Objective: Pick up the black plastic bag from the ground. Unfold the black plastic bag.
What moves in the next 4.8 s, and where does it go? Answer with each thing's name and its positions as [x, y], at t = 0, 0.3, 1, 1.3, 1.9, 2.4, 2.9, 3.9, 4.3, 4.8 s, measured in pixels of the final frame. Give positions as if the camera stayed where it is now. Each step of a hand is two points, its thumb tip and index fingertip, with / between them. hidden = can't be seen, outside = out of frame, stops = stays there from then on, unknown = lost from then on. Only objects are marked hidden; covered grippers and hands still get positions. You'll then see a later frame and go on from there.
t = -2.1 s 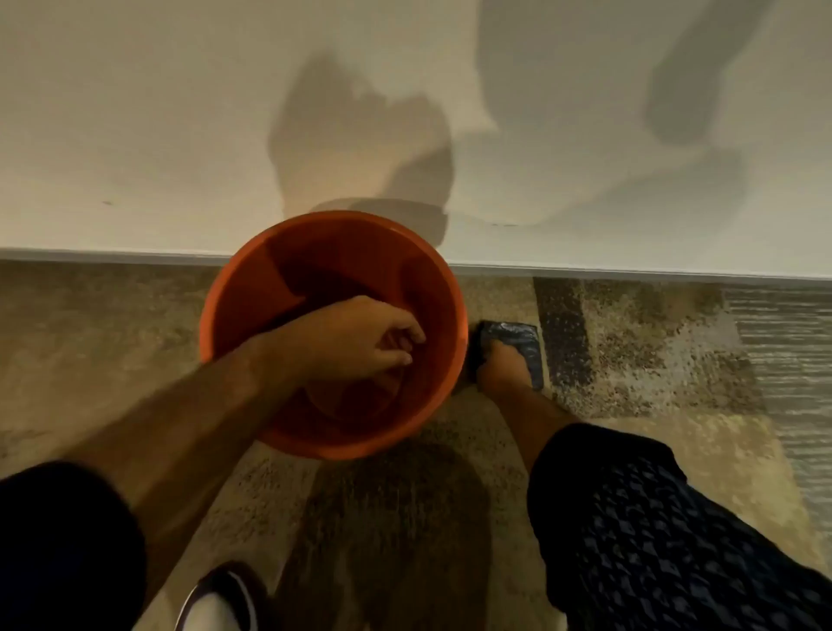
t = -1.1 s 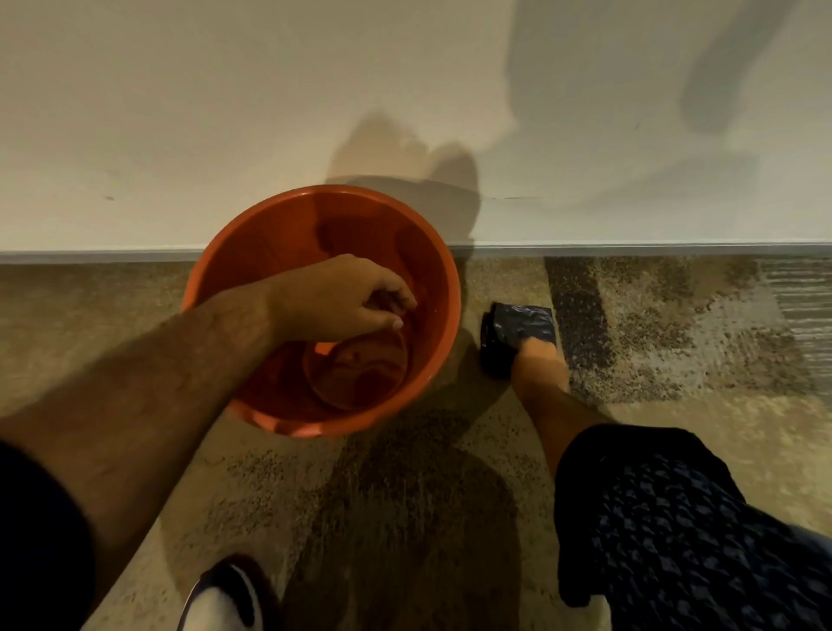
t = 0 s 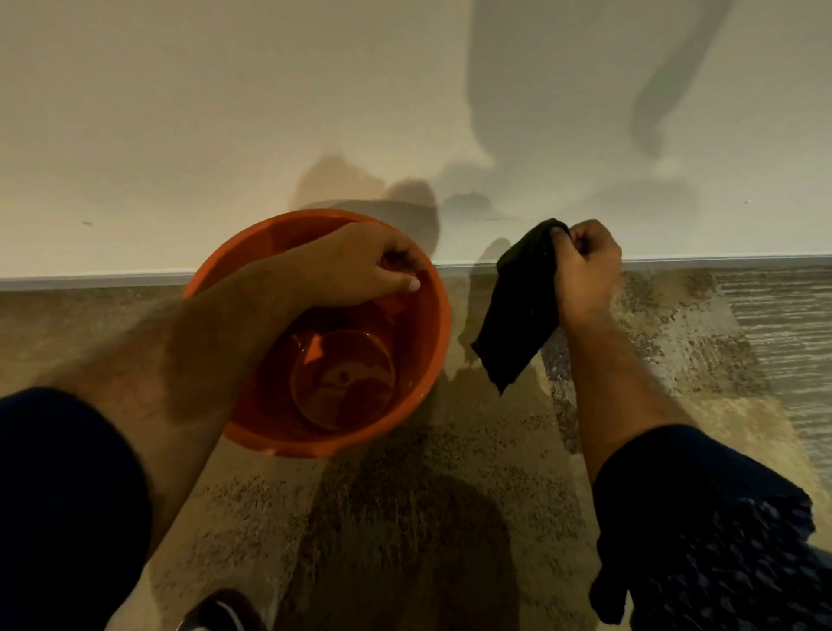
black plastic bag: [523, 304] [515, 284] [483, 265] [485, 256] [491, 267] [481, 303] [464, 278] [464, 223] [433, 252] [380, 253]
left hand: [420, 276]/[430, 267] [500, 260]/[492, 247] [460, 218]/[481, 227] [439, 217]/[445, 223] [432, 201]/[412, 224] [453, 245]/[443, 253] [466, 230]/[434, 233] [292, 224]/[307, 227] [338, 200]/[342, 208] [378, 199]/[351, 204]
right hand: [556, 231]/[560, 247] [550, 172]/[550, 201] [468, 263]/[487, 215] [510, 226]/[513, 225] [570, 251]/[565, 257] [531, 245]/[540, 272] [530, 279]/[522, 290] [572, 225]/[508, 160] [438, 192]/[434, 176] [383, 212]/[339, 204]

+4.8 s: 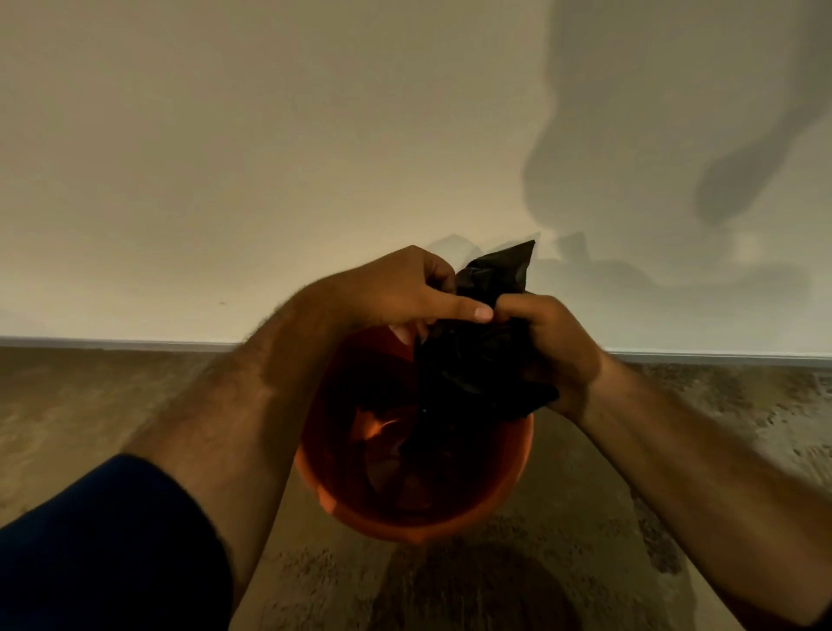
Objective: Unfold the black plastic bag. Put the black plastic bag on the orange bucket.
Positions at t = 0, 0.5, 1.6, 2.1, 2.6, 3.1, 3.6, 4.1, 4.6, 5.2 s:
black plastic bag: [478, 358] [459, 342] [417, 343] [433, 377] [432, 419] [442, 450] [419, 423] [409, 413] [413, 396] [415, 394]
left hand: [481, 314]/[454, 314] [410, 306]/[419, 303] [328, 334]/[322, 346] [313, 409]/[361, 352] [293, 463]/[335, 379] [297, 525]/[329, 401] [277, 484]/[302, 367] [285, 450]/[326, 360] [328, 340]/[338, 334] [306, 416]/[317, 403]
right hand: [481, 322]/[446, 316] [491, 335]/[472, 306] [504, 311]/[479, 311] [519, 416]/[477, 340] [556, 470]/[495, 353] [540, 451]/[522, 370] [534, 462]/[503, 351] [515, 394]/[483, 357] [503, 345]/[489, 341] [504, 347]/[487, 354]

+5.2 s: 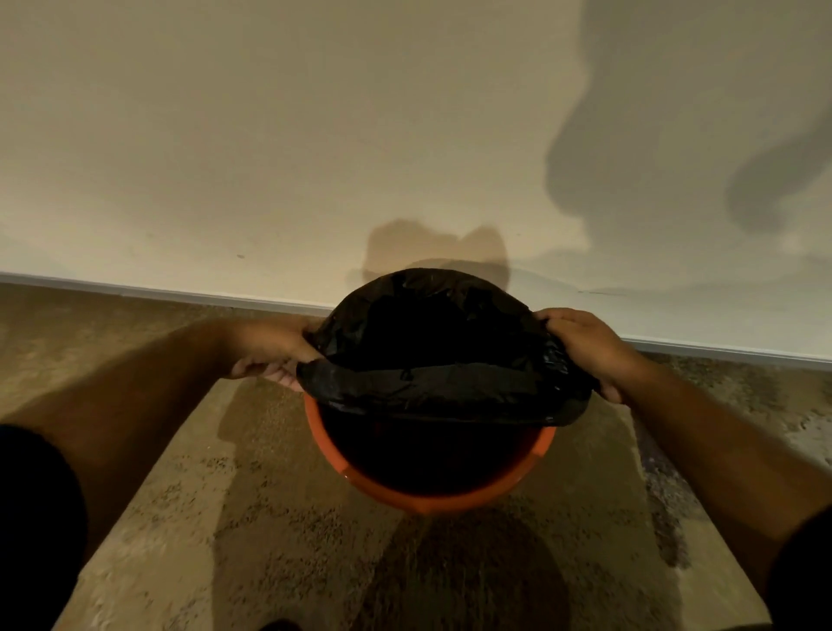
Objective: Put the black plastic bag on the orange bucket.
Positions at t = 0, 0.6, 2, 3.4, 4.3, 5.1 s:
black plastic bag: [439, 364] [442, 383] [435, 394] [437, 392] [439, 390] [340, 359]
orange bucket: [430, 393] [430, 393] [430, 393] [430, 393] [438, 392] [336, 363]
left hand: [325, 377]/[337, 365] [308, 430]/[321, 432] [346, 488]/[340, 486] [336, 341]/[342, 360] [329, 320]/[337, 336] [211, 327]/[225, 316]
right hand: [537, 324]/[518, 330] [573, 445]/[531, 366] [515, 519]/[491, 512] [546, 367]/[541, 377] [531, 334]/[534, 331] [452, 364]/[449, 348]

